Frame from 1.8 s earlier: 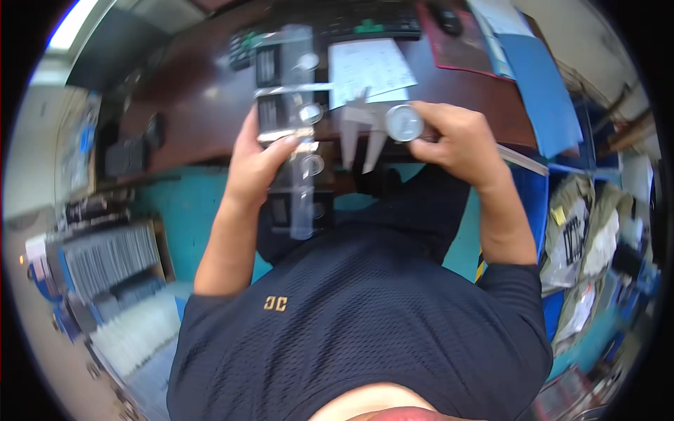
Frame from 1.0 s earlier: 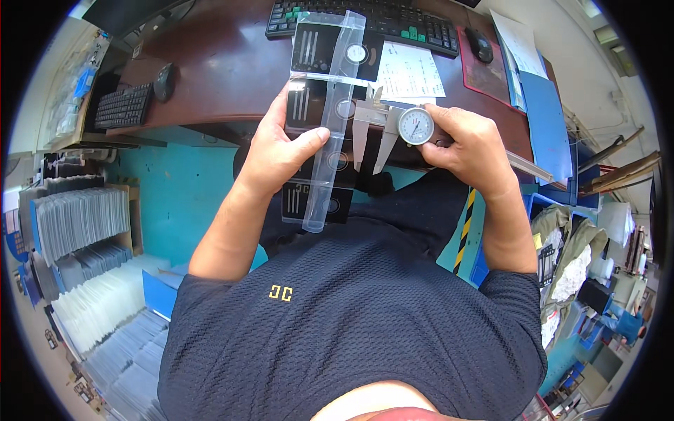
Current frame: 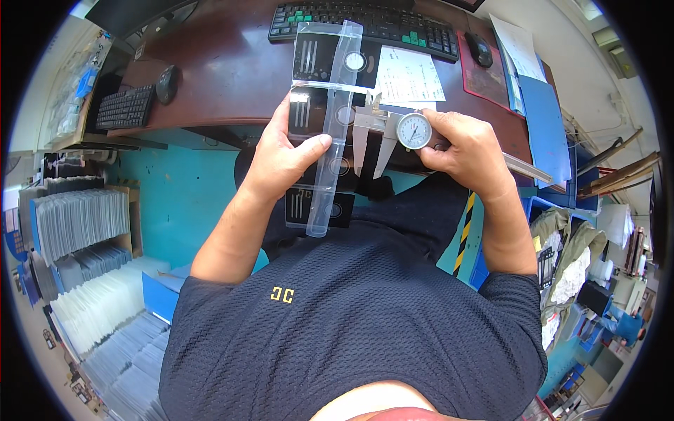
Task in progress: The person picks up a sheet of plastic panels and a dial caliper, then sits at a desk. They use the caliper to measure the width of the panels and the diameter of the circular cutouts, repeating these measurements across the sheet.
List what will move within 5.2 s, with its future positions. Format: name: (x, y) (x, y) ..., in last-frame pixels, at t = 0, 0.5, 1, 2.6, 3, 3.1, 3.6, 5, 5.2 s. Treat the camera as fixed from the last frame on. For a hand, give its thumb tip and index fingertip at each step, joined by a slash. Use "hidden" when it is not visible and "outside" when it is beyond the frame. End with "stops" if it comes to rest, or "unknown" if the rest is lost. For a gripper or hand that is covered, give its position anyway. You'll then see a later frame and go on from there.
clear sheet of black plastic panels: (329, 127) (327, 131) (327, 154) (354, 69) (354, 27) (358, 20) (374, 25) (461, 63) (453, 58)
steel dial caliper: (414, 132) (413, 131) (427, 113) (522, 32) (549, 3) (555, 3) (564, 6) outside outside
left hand: (328, 139)/(312, 90) (325, 141)/(310, 91) (325, 163)/(309, 109) (243, 66)/(270, 45) (212, 17)/outside (204, 12)/outside (220, 7)/outside outside unknown
right hand: (428, 143)/(426, 117) (431, 141)/(426, 111) (439, 127)/(439, 95) (479, 30)/(485, 30) outside outside outside outside outside

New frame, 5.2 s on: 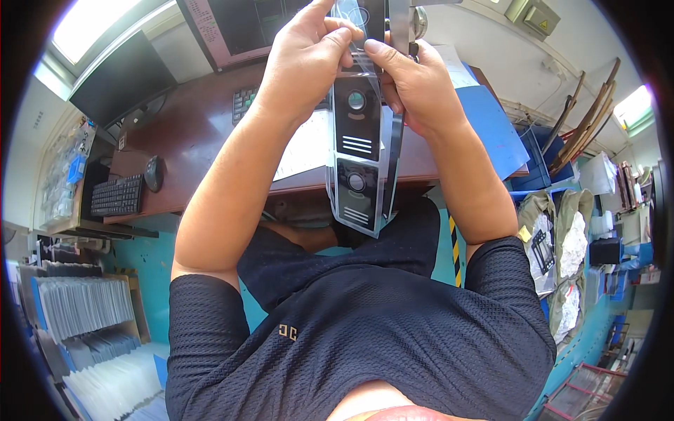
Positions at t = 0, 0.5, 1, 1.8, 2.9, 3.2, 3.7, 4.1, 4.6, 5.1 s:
clear sheet of black plastic panels: (359, 114) (369, 96) (377, 96) (378, 117) (342, 162) (345, 156) (340, 165) (345, 167) (351, 168) (352, 167)
steel dial caliper: (409, 23) (436, 30) (447, 43) (439, 46) (352, 52) (353, 64) (349, 89) (362, 94) (375, 97) (376, 102)
left hand: (352, 40)/outside (379, 142)/(351, 123) (367, 143)/(361, 136) (358, 144)/(349, 142) (305, 134)/(339, 122) (329, 130)/(332, 111) (332, 148)/(334, 129) (348, 166)/(321, 137) (353, 176)/(341, 146) (355, 178)/(326, 140)
right hand: (375, 45)/(368, 49) (391, 37)/(393, 44) (405, 46)/(402, 53) (395, 54)/(403, 56) (322, 97)/(329, 77) (328, 104)/(333, 85) (333, 119)/(346, 107) (343, 120)/(353, 108) (352, 119)/(362, 107) (348, 122)/(357, 112)

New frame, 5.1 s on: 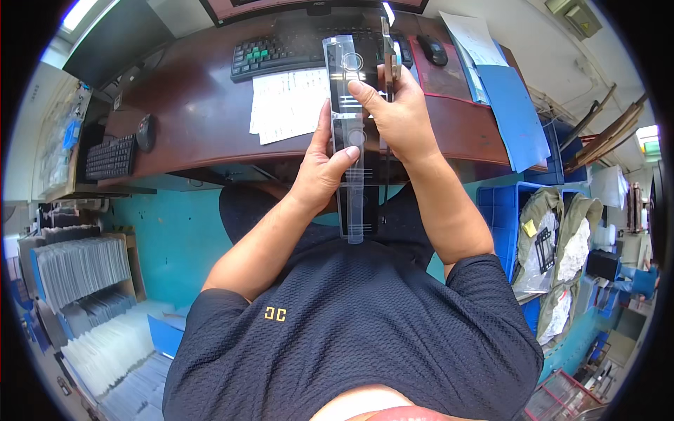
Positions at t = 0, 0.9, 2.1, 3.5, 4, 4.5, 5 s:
clear sheet of black plastic panels: (354, 137) (337, 140) (267, 58) (263, 95) (271, 91) stops
steel dial caliper: (391, 63) (392, 56) (474, 43) (357, 151) (358, 152) (358, 151) (357, 146)
left hand: (357, 150)/(327, 102) (330, 139)/(330, 111) (252, 36)/(251, 5) (255, 80)/(258, 32) (258, 78)/(261, 42) (259, 77)/(265, 44) (264, 76)/(270, 43)
right hand: (352, 83)/(366, 73) (359, 72)/(364, 69) (429, 54)/(431, 52) (375, 160)/(363, 129) stops

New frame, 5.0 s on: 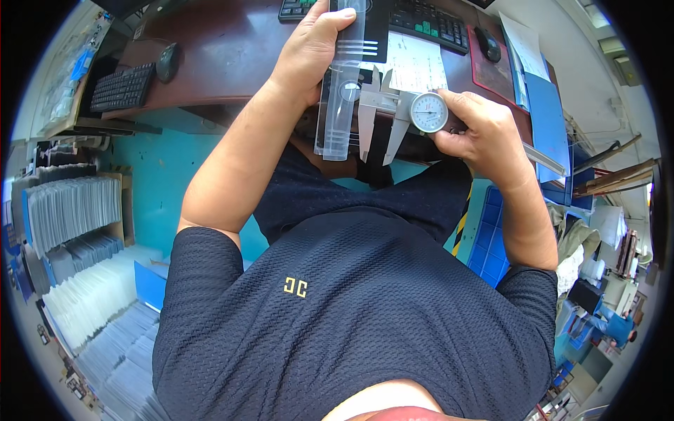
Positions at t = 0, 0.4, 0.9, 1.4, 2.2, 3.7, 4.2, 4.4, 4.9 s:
clear sheet of black plastic panels: (356, 29) (354, 30) (352, 31) (346, 89) (351, 100) (342, 140) (344, 137) (342, 135) (363, 119)
steel dial caliper: (429, 112) (426, 110) (425, 111) (437, 100) (431, 107) (437, 95) (438, 94) (436, 93) (417, 72)
left hand: (354, 10)/outside (353, 13)/outside (348, 17)/outside (339, 74)/(332, 34) (347, 94)/(339, 51) (333, 162)/(329, 107) (334, 160)/(334, 108) (331, 157)/(330, 106) (314, 106)/(383, 100)
right hand: (439, 126)/(438, 93) (435, 124)/(434, 92) (436, 125)/(435, 97) (446, 115)/(446, 81) (442, 120)/(442, 87) (448, 109)/(448, 75) (449, 109)/(449, 75) (447, 109)/(447, 75) (387, 90)/(397, 85)

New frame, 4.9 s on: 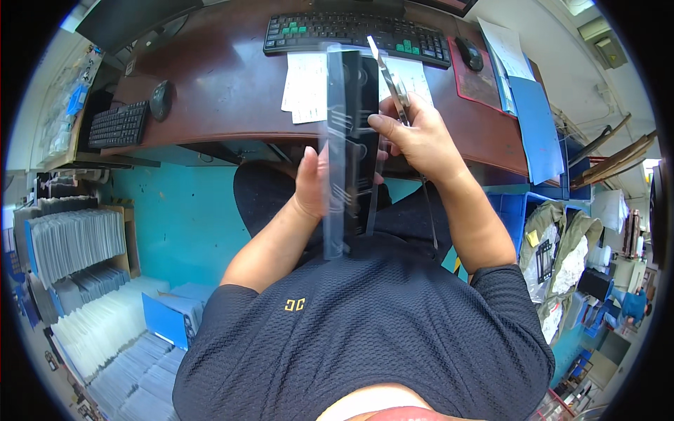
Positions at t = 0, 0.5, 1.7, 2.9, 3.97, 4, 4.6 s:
clear sheet of black plastic panels: (352, 153) (359, 128) (377, 153) (372, 139) (366, 129) (364, 129) (361, 130)
steel dial caliper: (400, 100) (414, 83) (412, 93) (419, 69) (420, 61) stops
left hand: (304, 146)/(370, 130) (342, 139)/(337, 94) (358, 103)/(363, 93) (369, 182)/(373, 180) (364, 148)/(369, 130) (362, 148)/(368, 130) (346, 141)/(352, 115)
right hand: (373, 122)/(382, 114) (398, 103)/(407, 101) (385, 113)/(388, 103) (391, 91)/(396, 84) (387, 82)/(390, 77) (389, 81)/(392, 77) (389, 86)/(386, 86)

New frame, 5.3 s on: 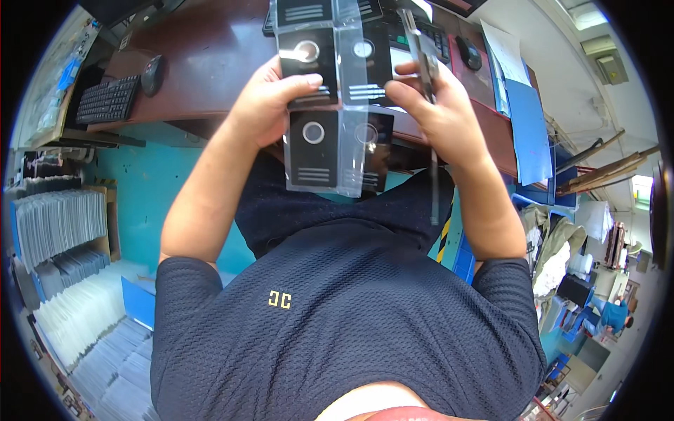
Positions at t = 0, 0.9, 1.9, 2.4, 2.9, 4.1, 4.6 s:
clear sheet of black plastic panels: (335, 72) (315, 64) (318, 46) (317, 48) (316, 50) (314, 103) (319, 111)
steel dial caliper: (425, 65) (440, 76) (423, 129) (419, 130) (417, 131) (429, 122) (420, 126)
left hand: (318, 77)/(324, 60) (307, 58)/(313, 45) (298, 33)/(305, 23) (300, 36)/(306, 25) (298, 38)/(308, 26) (300, 104)/(309, 84) (305, 118)/(312, 95)
right hand: (391, 91)/(398, 74) (417, 127)/(423, 96) (433, 143)/(431, 107) (430, 144)/(429, 111) (429, 145)/(427, 113) (439, 137)/(438, 103) (432, 140)/(429, 106)

